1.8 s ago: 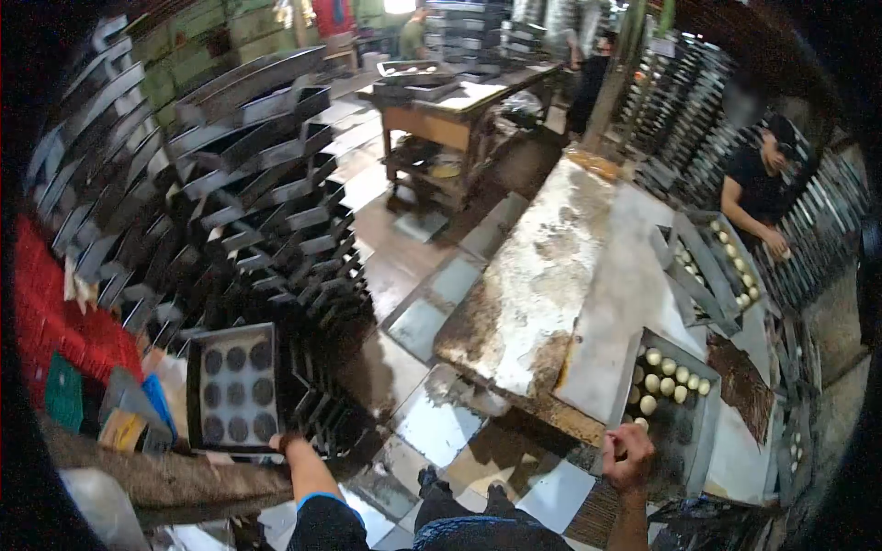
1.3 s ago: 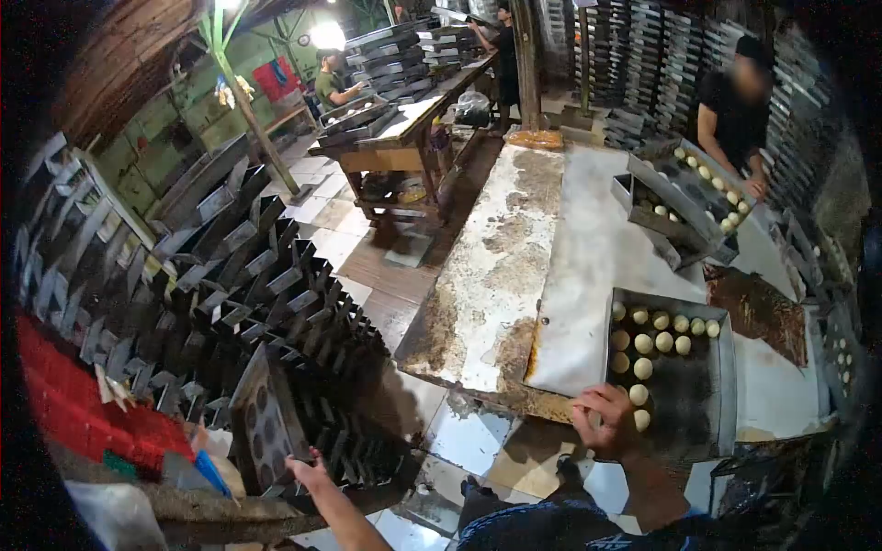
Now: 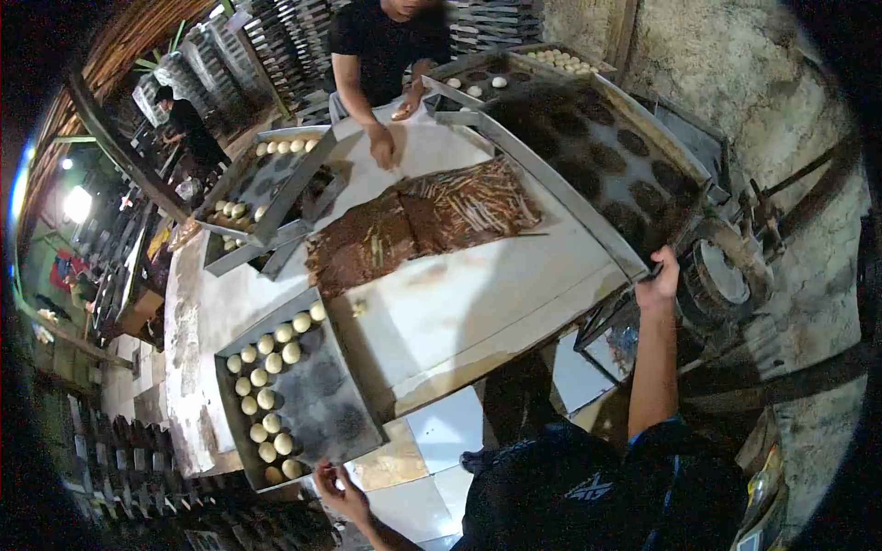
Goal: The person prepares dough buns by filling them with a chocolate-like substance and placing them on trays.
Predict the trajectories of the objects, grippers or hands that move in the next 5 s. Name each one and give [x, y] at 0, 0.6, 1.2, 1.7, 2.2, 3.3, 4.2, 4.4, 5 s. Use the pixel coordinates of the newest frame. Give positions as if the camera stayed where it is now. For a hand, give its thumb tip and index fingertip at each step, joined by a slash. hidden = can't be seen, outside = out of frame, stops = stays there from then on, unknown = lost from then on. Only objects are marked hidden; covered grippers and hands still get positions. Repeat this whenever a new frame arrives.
metal baking tray with round marks: [599, 165] [622, 150] stops
pale dough ball: [271, 423] [271, 423] [270, 423] [448, 349] [604, 301] [405, 290] [439, 252] [444, 249] [541, 237]
thin metal spreading knife: hidden [528, 235] [528, 235] [528, 235] [528, 235] [463, 242] [472, 247] [493, 235] [518, 242]
left hand: [338, 467]/[328, 462] [409, 368]/[396, 357] [266, 421]/[264, 432] [460, 365]/[394, 337] [621, 284]/[604, 272] [392, 283]/[393, 278] [421, 245]/[428, 239] [429, 242]/[433, 235] [572, 241]/[529, 229]
right hand: [657, 252]/[659, 258] [673, 207]/[668, 206] [572, 197]/[573, 180] [452, 352]/[445, 331] [615, 273]/[600, 276] [478, 238]/[464, 233] [494, 241]/[486, 233] [501, 228]/[495, 223] [573, 228]/[572, 221]

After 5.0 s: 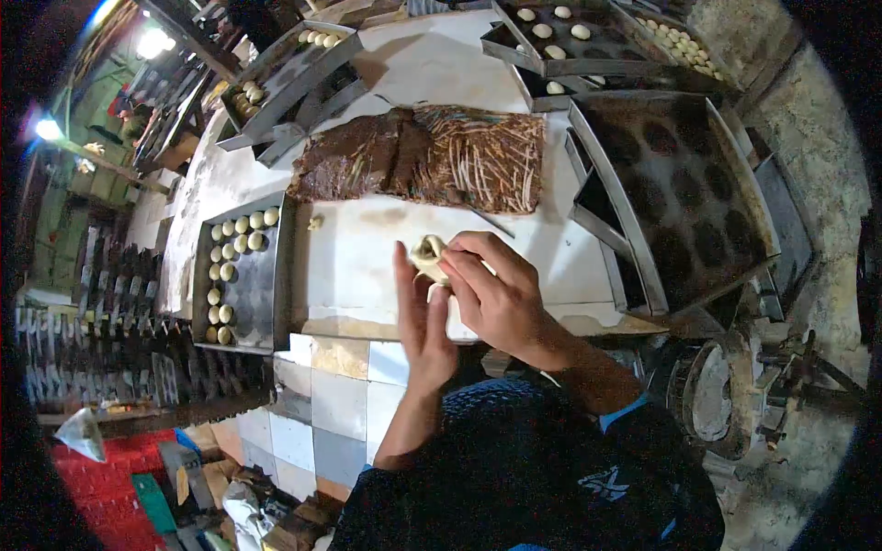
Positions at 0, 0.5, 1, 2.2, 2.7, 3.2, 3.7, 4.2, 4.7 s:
pale dough ball: [430, 258] [368, 381] [321, 415] hidden [650, 191] stops
pale dough ball: [225, 335] [225, 335] [225, 335] hidden [222, 334] [354, 319] [564, 372] [431, 288] [345, 221]
thin metal spreading knife: [491, 222] [491, 222] [491, 222] [491, 222] [491, 222] [491, 222] [491, 222] [491, 222] [469, 202]
left hand: [441, 292]/[402, 247] [381, 393]/[338, 368] [293, 450]/[282, 416] [491, 270]/[482, 252] [221, 332]/[211, 331] [351, 329]/[318, 291] [564, 395]/[544, 334] [410, 283]/[430, 282] [318, 212]/[346, 206]
right hand: [443, 278]/[450, 268] [357, 419]/[351, 394] [307, 443]/[294, 428] [647, 201]/[643, 166] [414, 238]/[416, 230] [374, 316]/[381, 300] [565, 377]/[557, 349] [442, 248]/[434, 243] [470, 205]/[463, 190]

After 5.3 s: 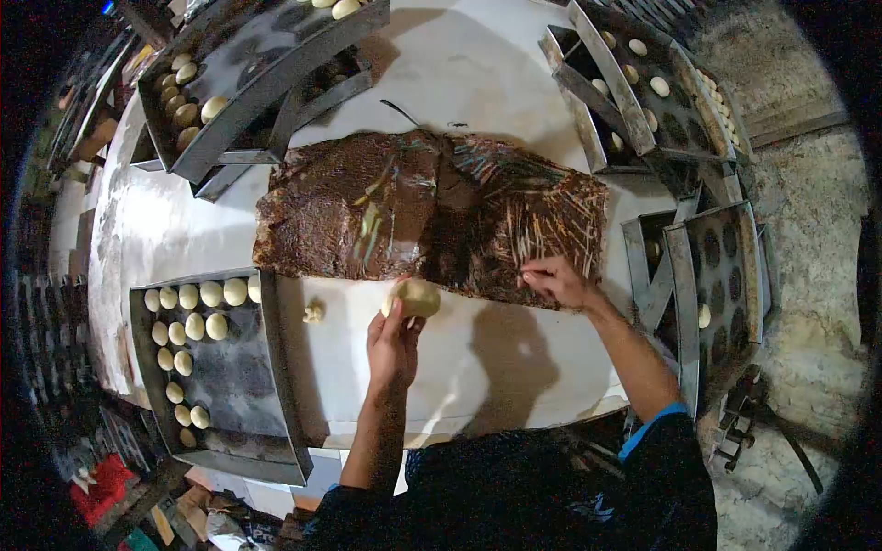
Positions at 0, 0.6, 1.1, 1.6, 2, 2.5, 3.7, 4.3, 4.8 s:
pale dough ball: [412, 299] [469, 307] [556, 458] [542, 493] [477, 499] [550, 406] [696, 256] stops
pale dough ball: [216, 326] [216, 326] [216, 326] [216, 326] [216, 326] [216, 326] [215, 326] [569, 506] [643, 487]
thin metal spreading knife: [521, 278] [531, 300] [555, 325] stops
left hand: [396, 301]/[407, 282] [473, 342]/[488, 320] [631, 530]/[626, 483] [612, 544]/[608, 530] outside [619, 432]/[606, 442] [220, 324]/[217, 335] [569, 525]/[566, 497] [658, 505]/[653, 481]
right hand: [524, 282]/[520, 281] [545, 339]/[545, 324] [647, 510]/[659, 498] outside/[625, 547] outside [647, 494]/[645, 477] [647, 427]/[650, 415] [562, 515]/[570, 498] [656, 475]/[641, 461]

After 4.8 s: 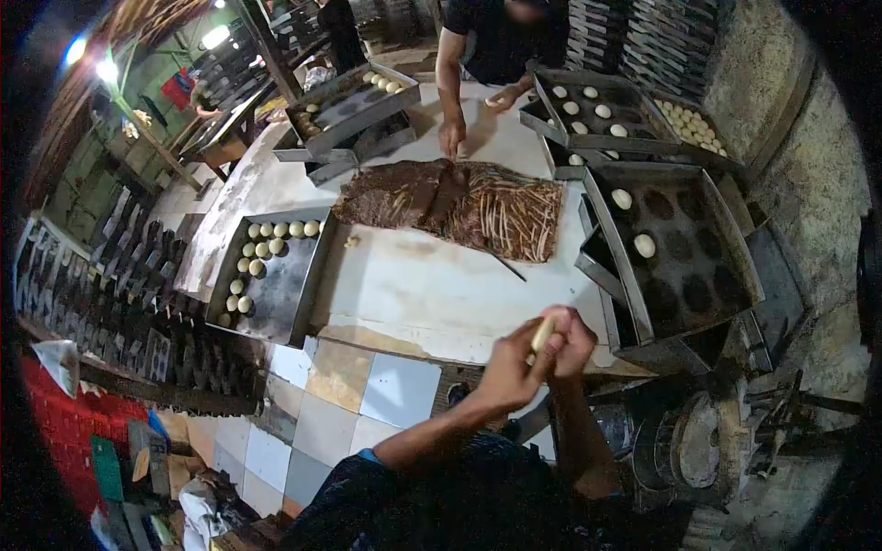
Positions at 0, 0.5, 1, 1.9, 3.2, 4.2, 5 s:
pale dough ball: [543, 335] [443, 287] [383, 235] [433, 219] [439, 333] [425, 300] [684, 234]
thin metal spreading knife: [509, 266] [502, 260] [488, 234] [473, 246] [506, 262] stops
left hand: [556, 343]/[551, 323] [426, 277]/[445, 280] [370, 228]/[388, 227] [415, 208]/[433, 212] [463, 344]/[459, 313] [478, 277]/[458, 282] [593, 311]/[590, 288]
right hand: [557, 320]/[545, 316] [494, 266]/[498, 258] [480, 225]/[477, 217] [484, 243]/[476, 236] [457, 342]/[462, 319] [474, 304]/[469, 298] [684, 235]/[685, 227]

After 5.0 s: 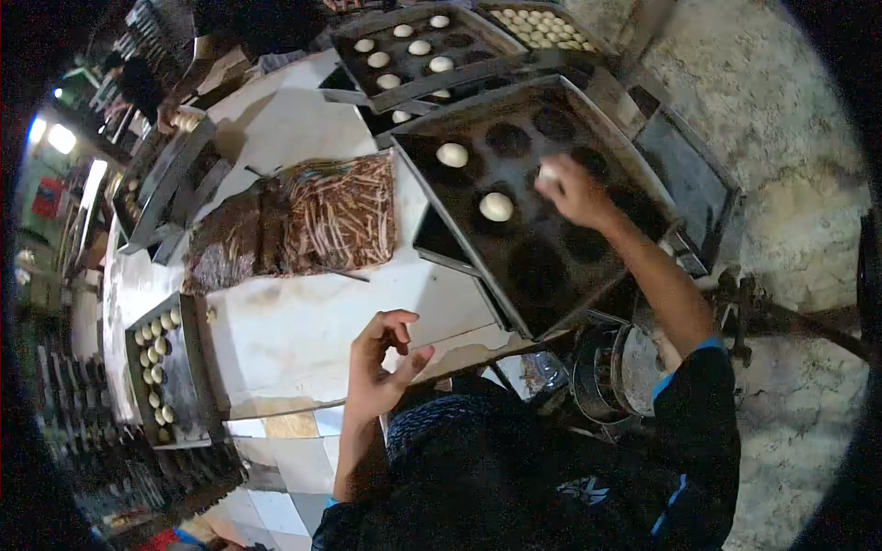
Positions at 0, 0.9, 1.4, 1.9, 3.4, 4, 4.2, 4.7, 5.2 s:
pale dough ball: [168, 413] [160, 413] [341, 397] [395, 400] [238, 277] [251, 300] [256, 322] [315, 461] [217, 457]
thin metal spreading knife: [349, 275] [349, 275] [349, 275] [349, 275] [328, 248] [322, 278] [361, 276] stops
left hand: [431, 353]/[417, 325] [163, 402]/[163, 409] [326, 431]/[295, 387] [401, 427]/[393, 388] [223, 279]/[236, 271] [233, 307]/[241, 287] [279, 348]/[238, 316] [342, 457]/[317, 443] [209, 483]/[222, 461]
right hand: [547, 180]/[547, 166] [293, 324]/[297, 314] [334, 420]/[337, 385] [395, 389]/[387, 369] [289, 246]/[290, 251] [276, 299]/[278, 286] [249, 343]/[255, 322] [331, 483]/[323, 456] [228, 475]/[214, 461]

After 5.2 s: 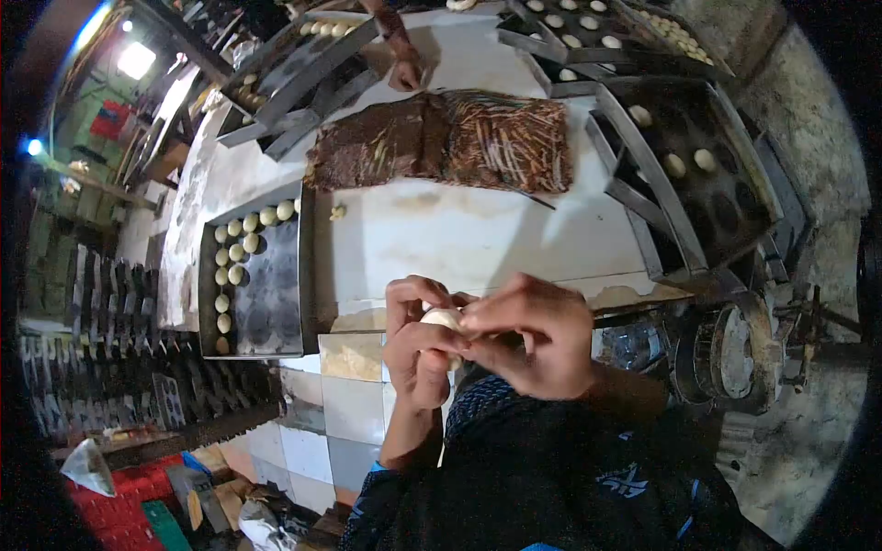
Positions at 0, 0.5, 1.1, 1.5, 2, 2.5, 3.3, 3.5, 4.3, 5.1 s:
pale dough ball: [442, 328] [474, 298] [705, 207] [699, 213] stops
pale dough ball: [237, 274] [237, 274] [237, 274] [237, 274] [229, 267] [477, 289] [530, 272] [456, 233] [364, 187] [434, 177]
thin metal spreading knife: [539, 200] [539, 200] [539, 200] [539, 200] [539, 200] [539, 200] [539, 200] [533, 189] [462, 184] [479, 189]
left hand: [438, 364]/[454, 332] [555, 263]/[521, 265] [681, 260]/[675, 233] [417, 238]/[408, 237] [241, 250]/[236, 261] [496, 325]/[453, 247] [528, 267]/[539, 266] [440, 230]/[459, 223] [353, 189]/[366, 182] [411, 176]/[426, 169]
right hand: [470, 352]/[469, 321] [542, 290]/[532, 276] [711, 216]/[707, 199] [726, 197]/[730, 177] [562, 207]/[567, 199] [491, 315]/[486, 266] [545, 228]/[534, 227] [536, 193]/[533, 188] [468, 176]/[462, 174] [480, 187]/[477, 180]

